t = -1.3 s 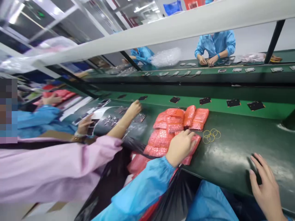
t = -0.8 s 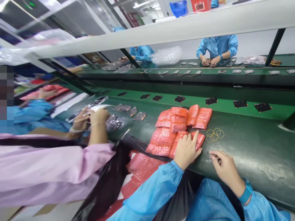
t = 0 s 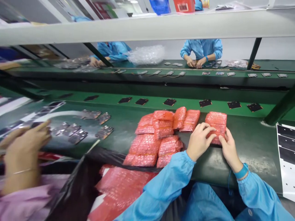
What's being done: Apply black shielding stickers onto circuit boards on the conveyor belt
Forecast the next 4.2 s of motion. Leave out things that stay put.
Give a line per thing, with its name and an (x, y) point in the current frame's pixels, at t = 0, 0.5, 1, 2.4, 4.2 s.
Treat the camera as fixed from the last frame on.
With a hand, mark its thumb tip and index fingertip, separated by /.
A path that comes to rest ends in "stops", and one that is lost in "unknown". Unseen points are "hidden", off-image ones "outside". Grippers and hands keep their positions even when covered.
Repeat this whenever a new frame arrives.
red bubble wrap packet: (216, 127) (226, 127) (227, 128) (238, 125) outside
left hand: (213, 133)/(215, 131) (220, 132)/(218, 121) (225, 137)/(224, 140) (233, 140)/(225, 120) (233, 80)/(233, 79)
right hand: (219, 135)/(220, 125) (232, 135)/(229, 127) (228, 131)/(230, 131) (251, 123)/(243, 126) outside

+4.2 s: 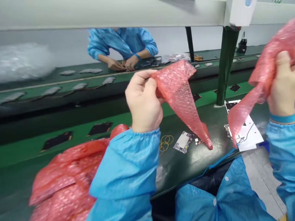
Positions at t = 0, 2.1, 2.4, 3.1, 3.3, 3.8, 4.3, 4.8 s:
dark circuit board with orange patches: (228, 131) (228, 131) (229, 128) (218, 122) stops
right hand: (282, 52)/(278, 58) (250, 124)/(248, 123) (243, 122)/(244, 116) (245, 121)/(245, 116) (245, 120)/(244, 115) (245, 119)/(244, 115) (245, 117)/(244, 119) (246, 118)/(245, 121)

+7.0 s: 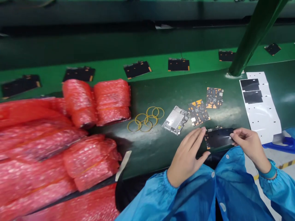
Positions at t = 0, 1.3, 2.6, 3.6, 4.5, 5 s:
dark circuit board with orange patches: (218, 138) (217, 137) (215, 136) (188, 100) (248, 30) (248, 30)
black shielding sticker: (220, 138) (214, 139) (215, 138) (186, 101) (248, 31) (248, 31)
left hand: (206, 149)/(207, 130) (203, 155)/(206, 149) (206, 158)/(215, 144) (189, 108)/(190, 88) (233, 86)/(238, 81) (250, 96)/(254, 88)
right hand: (230, 133)/(232, 136) (225, 134)/(230, 137) (236, 139)/(233, 135) (232, 130)/(230, 117) (257, 120)/(250, 118) (261, 91)/(257, 89)

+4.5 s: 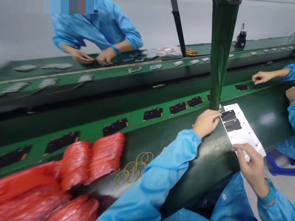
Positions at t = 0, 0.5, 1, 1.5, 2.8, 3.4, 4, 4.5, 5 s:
dark circuit board with orange patches: (199, 132) (199, 132) (199, 132) (199, 132) (217, 168) (214, 165) stops
black shielding sticker: (232, 125) (235, 122) (237, 124) (245, 141) (227, 159) (213, 166) stops
white backing sheet: (241, 132) (244, 136) (243, 138) (236, 128) stops
left hand: (216, 119)/(220, 114) (234, 123)/(236, 115) (236, 121)/(238, 116) (241, 129)/(245, 127) (211, 176)/(214, 159) (200, 192)/(204, 182) (200, 192)/(204, 181) (201, 194)/(204, 181) (202, 195)/(208, 177)
right hand: (238, 148)/(231, 147) (241, 117)/(238, 116) (242, 119)/(240, 121) (255, 140)/(253, 141) (234, 155)/(238, 159) (220, 160)/(227, 163) stops

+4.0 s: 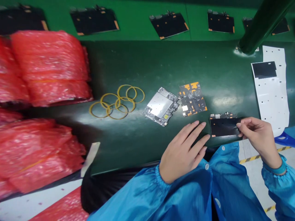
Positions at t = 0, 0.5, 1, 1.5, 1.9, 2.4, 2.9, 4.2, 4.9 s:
dark circuit board with orange patches: (224, 125) (224, 125) (224, 123) (223, 124) (224, 125) (227, 125) (57, 22) hidden hidden
white backing sheet: (271, 91) (271, 91) (271, 91) (271, 91) (271, 91) (271, 91) (271, 91) (261, 107) (262, 109)
left hand: (203, 145)/(209, 136) (203, 146)/(209, 137) (205, 147)/(214, 134) (211, 149)/(219, 131) (213, 149)/(218, 131) (215, 142)/(221, 126) (120, 69)/(104, 21) (257, 80)/(263, 56) (257, 81)/(262, 84)
right hand: (235, 123)/(238, 126) (235, 123)/(238, 126) (235, 123)/(237, 127) (238, 123)/(235, 124) (231, 143)/(229, 123) (238, 132)/(245, 112) (238, 121)/(237, 107) (272, 75)/(281, 62) (266, 77)/(258, 76)

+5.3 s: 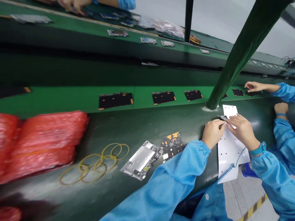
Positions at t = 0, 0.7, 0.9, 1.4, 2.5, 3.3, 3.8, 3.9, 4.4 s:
dark circuit board with orange patches: (172, 145) (172, 145) (172, 145) (172, 145) (190, 165) (186, 174) stops
black shielding sticker: (224, 118) (228, 117) (231, 118) (267, 132) (215, 153) (189, 176) stops
white backing sheet: (231, 145) (231, 145) (231, 145) (236, 137) (236, 131) stops
left hand: (223, 125)/(227, 126) (223, 125)/(226, 128) (222, 126)/(225, 127) (229, 121)/(229, 114) (177, 179)/(199, 162) (162, 210)/(171, 194) stops
right hand: (227, 123)/(224, 122) (233, 121)/(228, 121) (237, 118)/(234, 119) (278, 136)/(277, 138) (220, 153)/(222, 154) (195, 168)/(201, 171) stops

